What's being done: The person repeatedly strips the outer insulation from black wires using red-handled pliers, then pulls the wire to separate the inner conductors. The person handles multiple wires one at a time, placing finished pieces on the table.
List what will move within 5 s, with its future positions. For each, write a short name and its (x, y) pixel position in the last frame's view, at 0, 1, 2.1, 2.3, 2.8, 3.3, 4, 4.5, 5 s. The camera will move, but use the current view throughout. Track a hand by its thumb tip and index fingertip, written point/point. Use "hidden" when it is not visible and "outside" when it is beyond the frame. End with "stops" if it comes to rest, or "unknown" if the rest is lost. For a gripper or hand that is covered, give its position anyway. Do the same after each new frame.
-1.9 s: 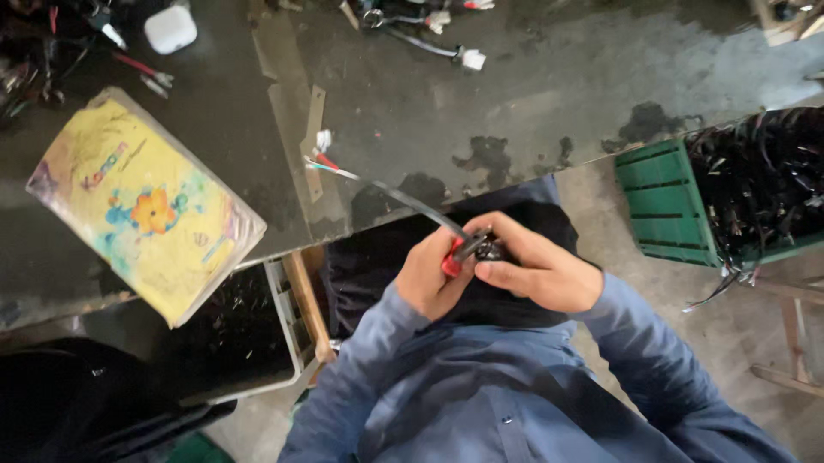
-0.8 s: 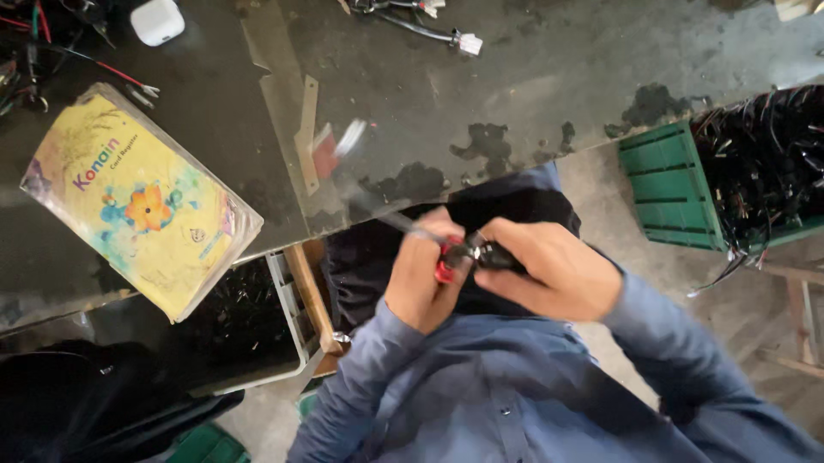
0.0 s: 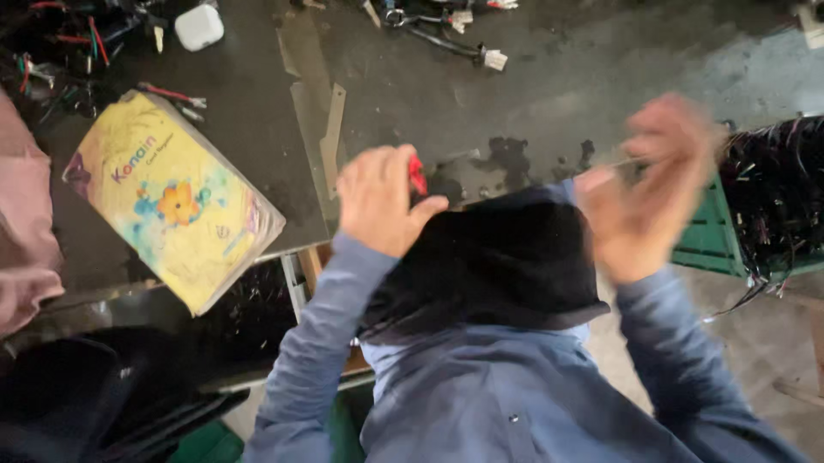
red-handled needle-nose pliers: (416, 174) (400, 126) stops
yellow Konain register book: (173, 201) (214, 157) (214, 161) (197, 164) (192, 171) stops
black key switch with cable: hidden hidden hidden hidden hidden hidden (393, 213) (371, 195) (361, 196)
left hand: (442, 204)/(409, 169) (218, 152)/(162, 121) (194, 154)/(150, 139) (181, 162)/(150, 147) (290, 46)/outside outside (404, 230)/(422, 229) (369, 213)/(405, 212) (371, 205)/(396, 208)
right hand: (594, 177)/(648, 136) (517, 249)/(534, 227) (514, 256)/(525, 231) (513, 255)/(524, 230) (487, 266)/(494, 243) (487, 267)/(491, 246) (459, 287)/(452, 260) (458, 269)/(460, 235) (462, 287)/(454, 255)

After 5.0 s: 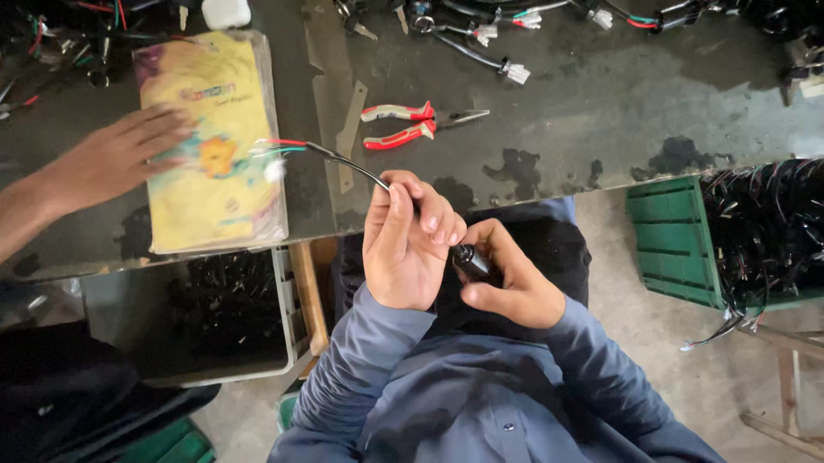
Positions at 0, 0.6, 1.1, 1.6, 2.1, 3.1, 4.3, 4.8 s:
red-handled needle-nose pliers: (421, 123) (421, 123) (421, 123) (421, 123) (433, 204) (461, 267) (465, 262) (445, 147)
black key switch with cable: (379, 181) (372, 200) (358, 211) (378, 193) (502, 143) (436, 188) (459, 191) hidden
left hand: (391, 190)/(415, 195) (364, 194)/(389, 210) (364, 207)/(391, 221) (396, 197)/(426, 214) (439, 219)/(427, 208) (470, 279)/(455, 267) (471, 275)/(459, 256) (464, 164)/(429, 128)
right hand: (467, 283)/(461, 251) (458, 282)/(459, 248) (458, 282)/(463, 257) (464, 274)/(479, 241) (516, 236)/(518, 214) (488, 256)/(487, 232) (523, 264)/(520, 241) (665, 30)/outside

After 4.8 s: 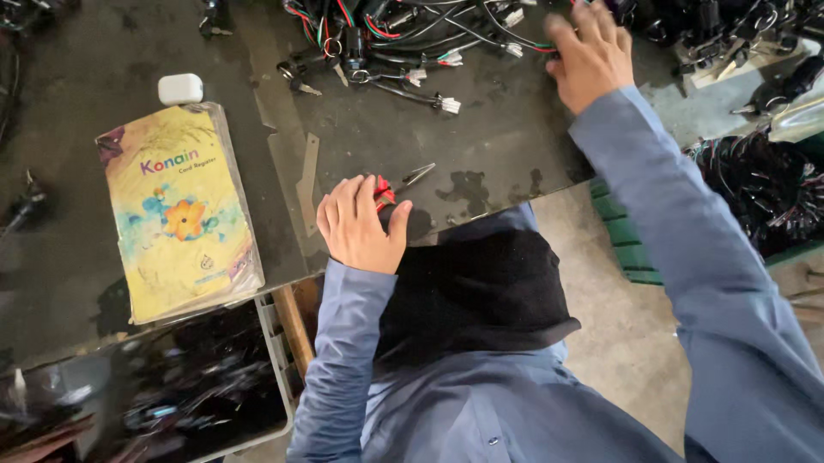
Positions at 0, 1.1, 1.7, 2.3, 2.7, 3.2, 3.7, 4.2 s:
black key switch with cable: hidden (499, 281) (362, 284) (398, 268) (402, 271) (387, 287) (399, 279) (458, 198)
left hand: (410, 204)/(371, 178) (472, 317)/(473, 304) (374, 295)/(403, 311) (431, 303)/(418, 278) (437, 313)/(425, 287) (447, 323)/(444, 299) (449, 329)/(453, 312) (403, 221)/(364, 176)
right hand: (555, 65)/(554, 25) (546, 231)/(525, 251) (438, 337)/(445, 332) (444, 320)/(443, 302) (446, 323)/(438, 296) (454, 331)/(453, 306) (460, 325)/(461, 323) (480, 277)/(482, 246)

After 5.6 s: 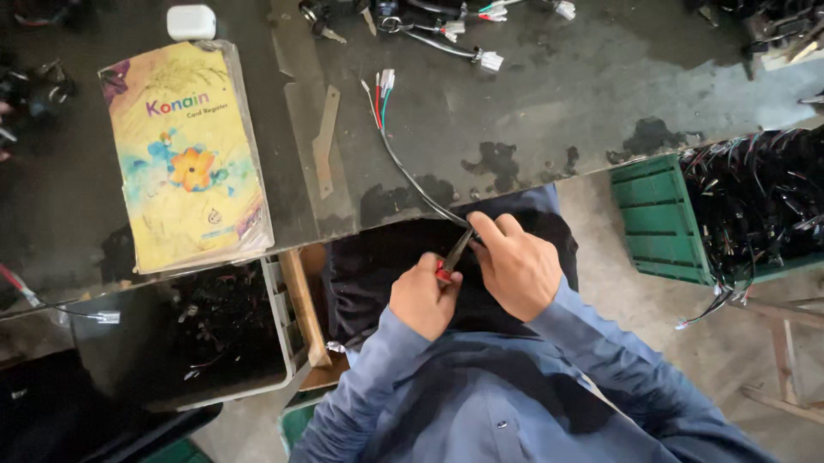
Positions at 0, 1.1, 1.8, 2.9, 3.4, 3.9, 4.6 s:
red-handled needle-nose pliers: (449, 261) (428, 254) (385, 168) (391, 137) (370, 112) (373, 120) (405, 147)
black key switch with cable: (422, 194) (496, 185) hidden hidden hidden hidden hidden
tangled bunch of wired key switches: (431, 15) (431, 15) outside outside outside outside outside
left hand: (455, 276)/(440, 267) (434, 263)/(424, 247) (418, 164)/(382, 154) (441, 162)/(405, 146) (436, 146)/(398, 133) (439, 154)/(399, 137) (433, 198)/(415, 160)
right hand: (476, 247)/(476, 219) (597, 178)/(617, 150) outside outside outside unknown

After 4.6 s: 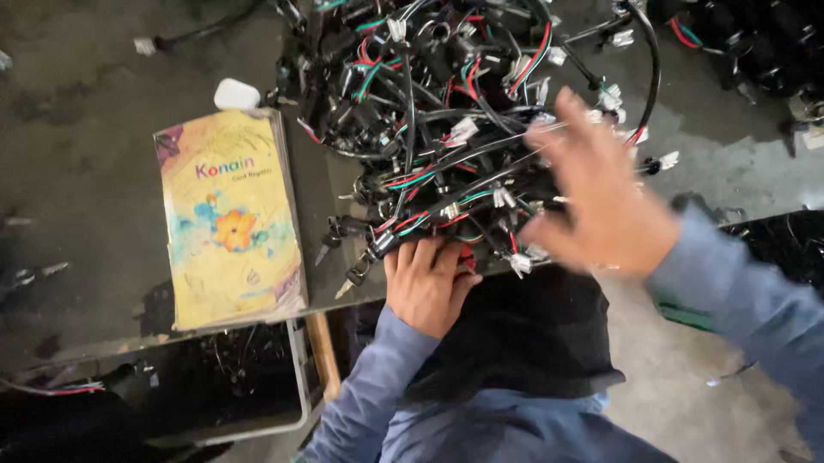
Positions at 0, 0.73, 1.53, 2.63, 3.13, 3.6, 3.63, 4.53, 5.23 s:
red-handled needle-nose pliers: (466, 260) (449, 212) stops
black key switch with cable: hidden hidden (460, 191) (501, 303) (397, 311) (403, 269) (400, 267) (397, 302) (379, 320)
tangled bunch of wired key switches: (457, 116) (484, 79) (474, 83) (472, 152) stops
left hand: (475, 282)/(460, 246) (463, 194)/(449, 153) (410, 281)/(415, 256) (478, 328)/(482, 339) (402, 336)/(429, 332) (451, 306)/(441, 298) (452, 307)/(442, 297) (461, 319)/(452, 301) (460, 328)/(446, 302)
right hand: (531, 231)/(539, 129) (553, 170)/(525, 128) (494, 182)/(506, 106) (541, 293)/(516, 273) (467, 340)/(470, 311) (474, 329)/(471, 305) (474, 329)/(471, 305) (470, 335)/(465, 310) (465, 344)/(460, 338)

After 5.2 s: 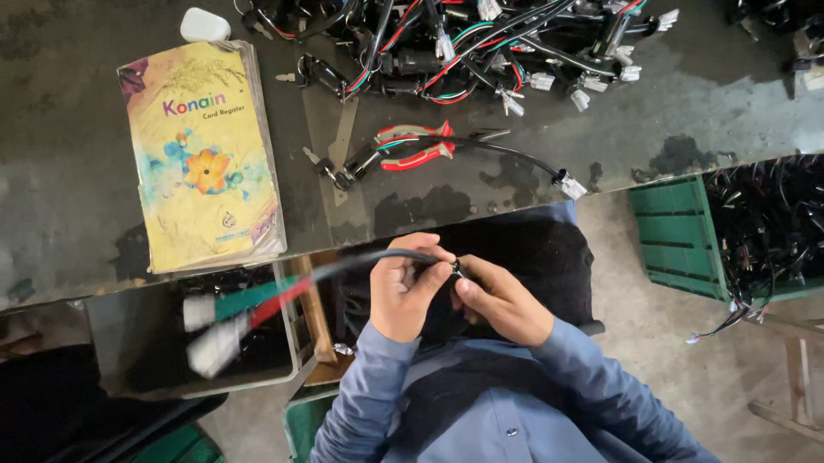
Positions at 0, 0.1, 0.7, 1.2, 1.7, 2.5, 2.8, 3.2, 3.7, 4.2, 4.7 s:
red-handled needle-nose pliers: (435, 144) (435, 144) (435, 144) (435, 144) (435, 144) (436, 186) (470, 293) (480, 272) (464, 269) stops
black key switch with cable: (364, 258) (367, 234) (368, 245) (376, 252) (467, 189) (574, 13) (487, 181) (468, 181) (443, 192) (445, 202) (438, 184)
left hand: (449, 265)/(436, 239) (448, 262)/(433, 233) (457, 271)/(441, 243) (467, 296)/(472, 278) (446, 248)/(435, 202) (442, 200)/(431, 182) (478, 300)/(472, 287) (486, 291)/(480, 269) (464, 285)/(450, 273) (484, 279)/(475, 260) (475, 277)/(464, 260)
right hand: (455, 283)/(449, 277) (457, 283)/(453, 267) (463, 281)/(461, 259) (472, 297)/(482, 284) (504, 273)/(491, 257) (574, 152)/(591, 122) (526, 265)/(520, 239) (512, 273)/(512, 237) (495, 261)/(493, 236) (487, 277)/(492, 255) (484, 264)/(495, 236)

